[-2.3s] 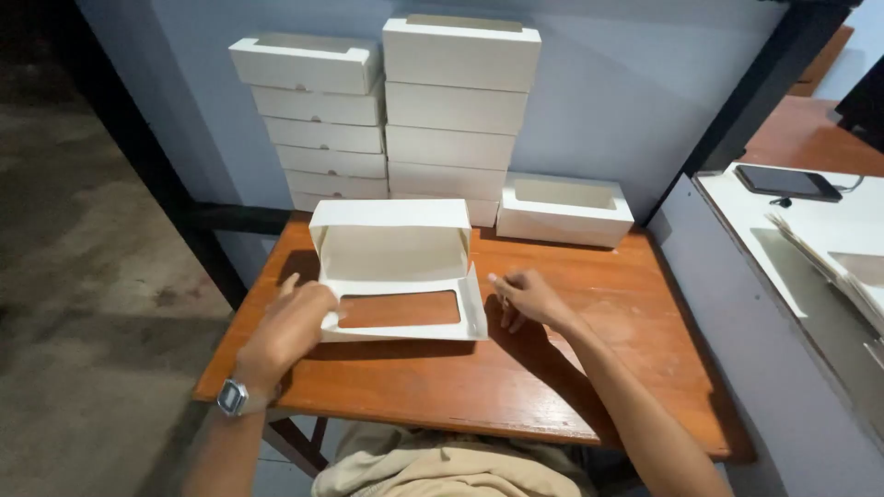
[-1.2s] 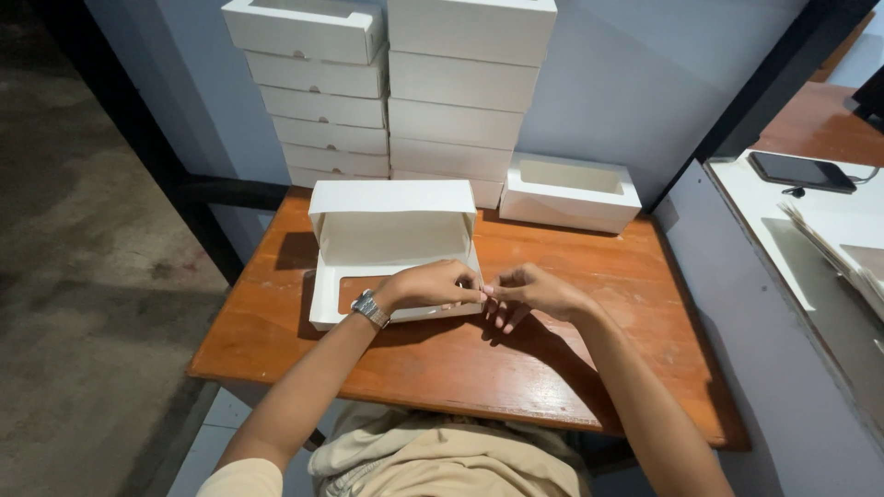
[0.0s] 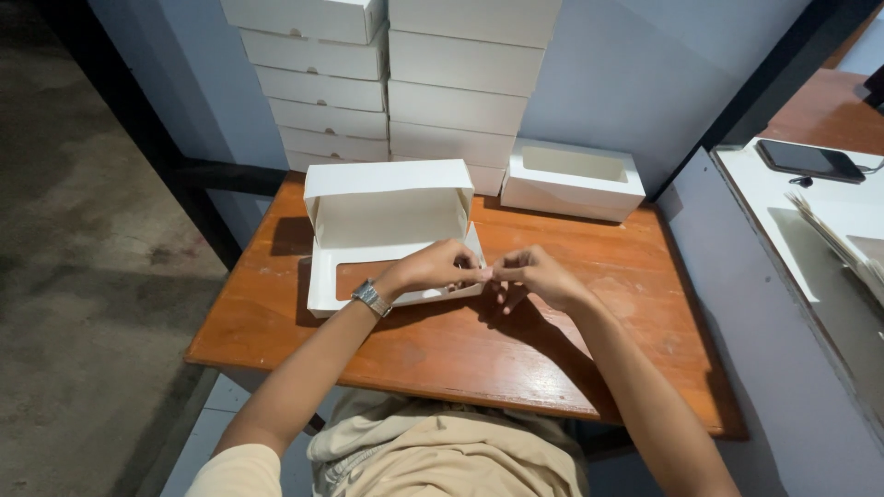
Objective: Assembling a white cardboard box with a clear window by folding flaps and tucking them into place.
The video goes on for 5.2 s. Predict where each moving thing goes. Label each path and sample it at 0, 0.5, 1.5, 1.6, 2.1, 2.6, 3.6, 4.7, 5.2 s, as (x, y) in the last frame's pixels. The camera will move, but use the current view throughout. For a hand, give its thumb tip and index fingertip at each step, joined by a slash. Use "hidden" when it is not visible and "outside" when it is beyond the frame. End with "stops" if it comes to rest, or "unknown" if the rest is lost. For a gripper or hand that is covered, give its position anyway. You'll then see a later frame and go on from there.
left hand: (490, 279)/(478, 283) (476, 271)/(466, 277) (475, 262)/(473, 269) (477, 265)/(474, 271) (471, 283)/(472, 275) (476, 295)/(477, 284) (479, 301)/(477, 289) stops

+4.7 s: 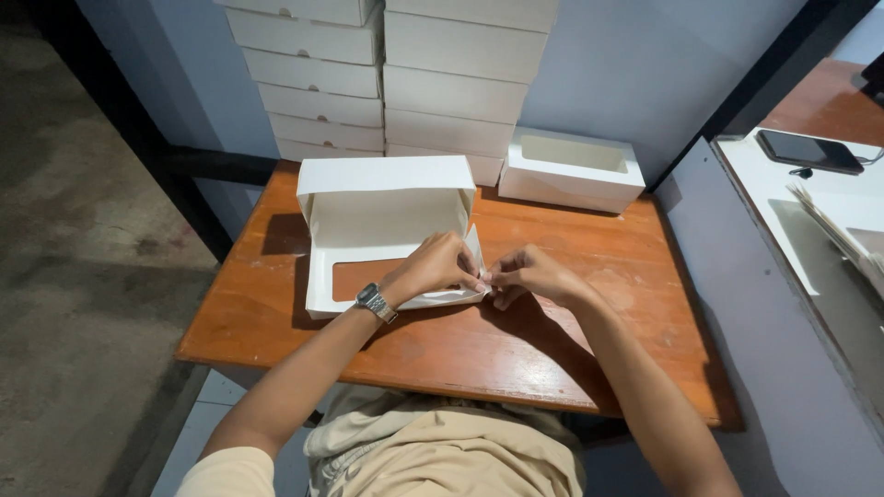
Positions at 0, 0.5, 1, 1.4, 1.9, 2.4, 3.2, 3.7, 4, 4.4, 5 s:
white cardboard box with clear window: (391, 237) (391, 239) (391, 238) (398, 243) (455, 272) (484, 212) (488, 204) (493, 213) (489, 211) (490, 217) (489, 226)
left hand: (480, 295)/(479, 285) (480, 296)/(478, 283) (486, 297)/(475, 285) (485, 313)/(476, 304) (340, 348)/(385, 338) (437, 153)/(448, 161) (397, 164)/(421, 141) (425, 204)/(413, 161) (406, 195)/(408, 185) (405, 198)/(415, 174) (399, 203)/(409, 191)
right hand: (489, 283)/(488, 289) (485, 280)/(488, 286) (483, 278)/(487, 288) (518, 218)/(511, 246) (605, 175)/(584, 209) (547, 207)/(559, 179) (560, 204)/(562, 192) (574, 203)/(567, 200) (570, 212)/(569, 193) (563, 212)/(565, 193) (565, 226)/(563, 216)

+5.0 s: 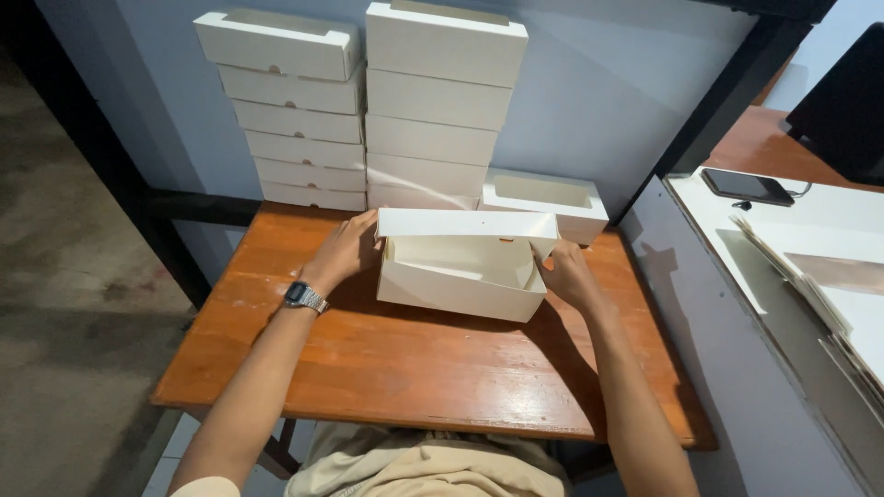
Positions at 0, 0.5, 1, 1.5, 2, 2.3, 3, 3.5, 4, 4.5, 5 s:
white cardboard box with clear window: (464, 262) (462, 281) (459, 278) (459, 267) (440, 254) (442, 251) (449, 240) (449, 244) (446, 241) (446, 245) (467, 243)
left hand: (378, 242)/(387, 231) (370, 223)/(387, 197) (388, 317)/(420, 240) (401, 288)/(415, 216) (392, 240)/(390, 193) (408, 249)/(397, 197) (401, 235)/(387, 206) (397, 244)/(380, 218) (408, 238)/(391, 202) (395, 236)/(387, 201) (410, 230)/(395, 200)
right hand: (535, 261)/(533, 251) (561, 247)/(547, 221) (522, 308)/(510, 255) (520, 279)/(516, 232) (513, 296)/(513, 234) (509, 280)/(513, 226) (521, 269)/(527, 212) (538, 243)/(541, 206) (523, 277)/(524, 236) (493, 298)/(505, 233) (536, 240)/(546, 198)

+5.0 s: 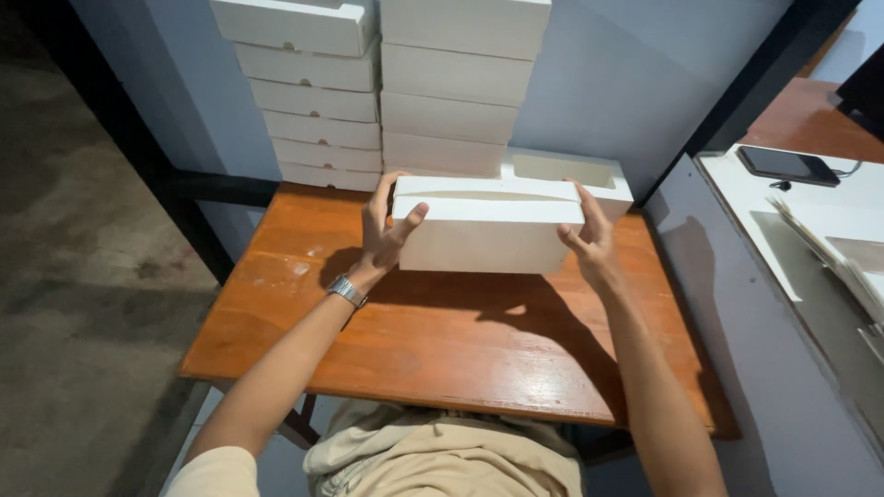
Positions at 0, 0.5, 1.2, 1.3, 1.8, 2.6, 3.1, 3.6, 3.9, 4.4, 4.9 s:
white cardboard box with clear window: (483, 224) (517, 211) (481, 216) (489, 226) (490, 239) (449, 238) (442, 243) (440, 233) (436, 235) stops
left hand: (425, 210)/(410, 180) (377, 190)/(420, 181) (473, 253)/(447, 183) (481, 275)/(467, 204) (483, 286)/(473, 217) (502, 295)/(506, 250) (498, 296)/(502, 239) (485, 280)/(496, 240) (480, 283)/(499, 239) (499, 293)/(507, 246) (491, 292)/(507, 247)
right hand: (555, 221)/(567, 178) (631, 197)/(606, 175) (544, 224)/(541, 184) (569, 234)/(553, 181) (547, 234)/(533, 204) (513, 258)/(527, 207) (505, 259)/(513, 206) (487, 284)/(507, 201) (487, 292)/(506, 202) (526, 239)/(521, 216) (519, 242)/(509, 219)

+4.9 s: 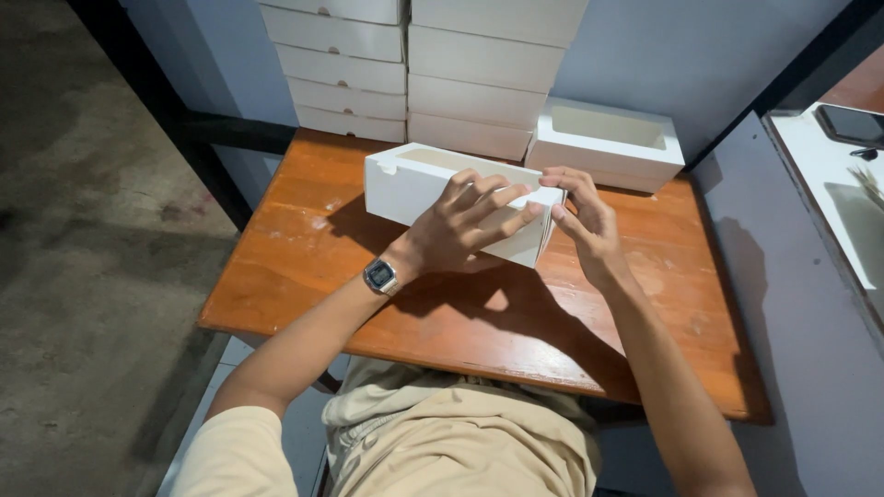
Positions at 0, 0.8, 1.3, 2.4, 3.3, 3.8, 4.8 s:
white cardboard box with clear window: (463, 203) (464, 200) (461, 198) (470, 196) (477, 203) (497, 195) (447, 202)
left hand: (517, 261)/(541, 214) (502, 252)/(530, 204) (516, 264)/(521, 206) (504, 321)/(537, 271) (518, 291)/(508, 262) (534, 301)/(528, 266) (512, 289)/(517, 190)
right hand: (555, 208)/(544, 181) (524, 244)/(539, 170) (508, 281)/(540, 163) (586, 207)/(577, 197) (594, 184)/(582, 162) (572, 204)/(574, 161) (498, 267)/(511, 199)

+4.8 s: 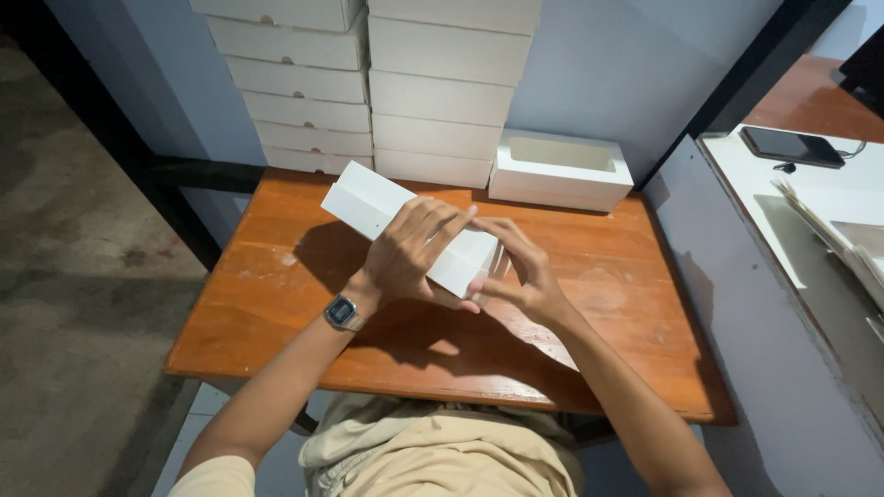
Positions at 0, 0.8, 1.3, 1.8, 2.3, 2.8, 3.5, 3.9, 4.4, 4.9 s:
white cardboard box with clear window: (413, 229) (428, 238) (438, 246) (441, 244) (434, 242) (439, 247) (414, 216) (427, 225) (421, 208) (466, 231)
left hand: (481, 309)/(478, 214) (497, 299)/(496, 235) (497, 324)/(503, 251) (492, 323)/(498, 244) (497, 323)/(490, 264) (489, 328)/(477, 290) (485, 303)/(500, 300) (489, 346)/(516, 317) (477, 298)/(485, 293) (492, 330)/(455, 282)
right hand: (466, 288)/(473, 223) (481, 280)/(486, 216) (501, 267)/(490, 239) (489, 274)/(491, 240) (493, 284)/(485, 238) (534, 231)/(543, 204) (495, 264)/(524, 187) (553, 223)/(536, 215) (478, 277)/(535, 183) (516, 238)/(525, 215)

